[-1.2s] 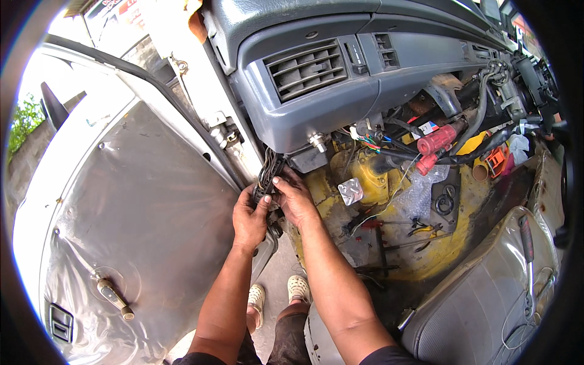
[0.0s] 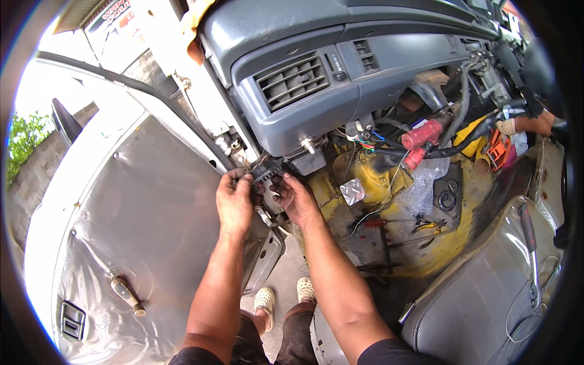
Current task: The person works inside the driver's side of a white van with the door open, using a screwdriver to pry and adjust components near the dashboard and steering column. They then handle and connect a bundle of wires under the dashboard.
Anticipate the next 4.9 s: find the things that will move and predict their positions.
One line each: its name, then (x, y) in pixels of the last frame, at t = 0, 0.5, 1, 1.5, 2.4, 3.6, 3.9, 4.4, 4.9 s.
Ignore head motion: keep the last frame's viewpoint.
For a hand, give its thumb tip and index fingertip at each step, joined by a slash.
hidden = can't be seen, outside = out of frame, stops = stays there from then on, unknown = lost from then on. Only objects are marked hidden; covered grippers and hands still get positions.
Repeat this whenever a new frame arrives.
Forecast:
black fuse box with wire bundle: (264, 173) (258, 175) (259, 178) (259, 178) (258, 181) (259, 179) (259, 179) (260, 179) (255, 184)
left hand: (247, 176)/(247, 173) (235, 174)/(245, 181) (238, 183)/(248, 194) (239, 182)/(248, 195) (238, 185)/(246, 198) (239, 182)/(249, 196) (239, 181)/(249, 195) (239, 181)/(248, 195) (257, 195)/(242, 178)
right hand: (288, 173)/(277, 172) (278, 171)/(271, 167) (271, 175)/(268, 168) (272, 174)/(268, 167) (269, 177)/(266, 170) (264, 185)/(267, 164) (263, 188)/(268, 164) (260, 193)/(270, 163) (268, 165)/(263, 169)

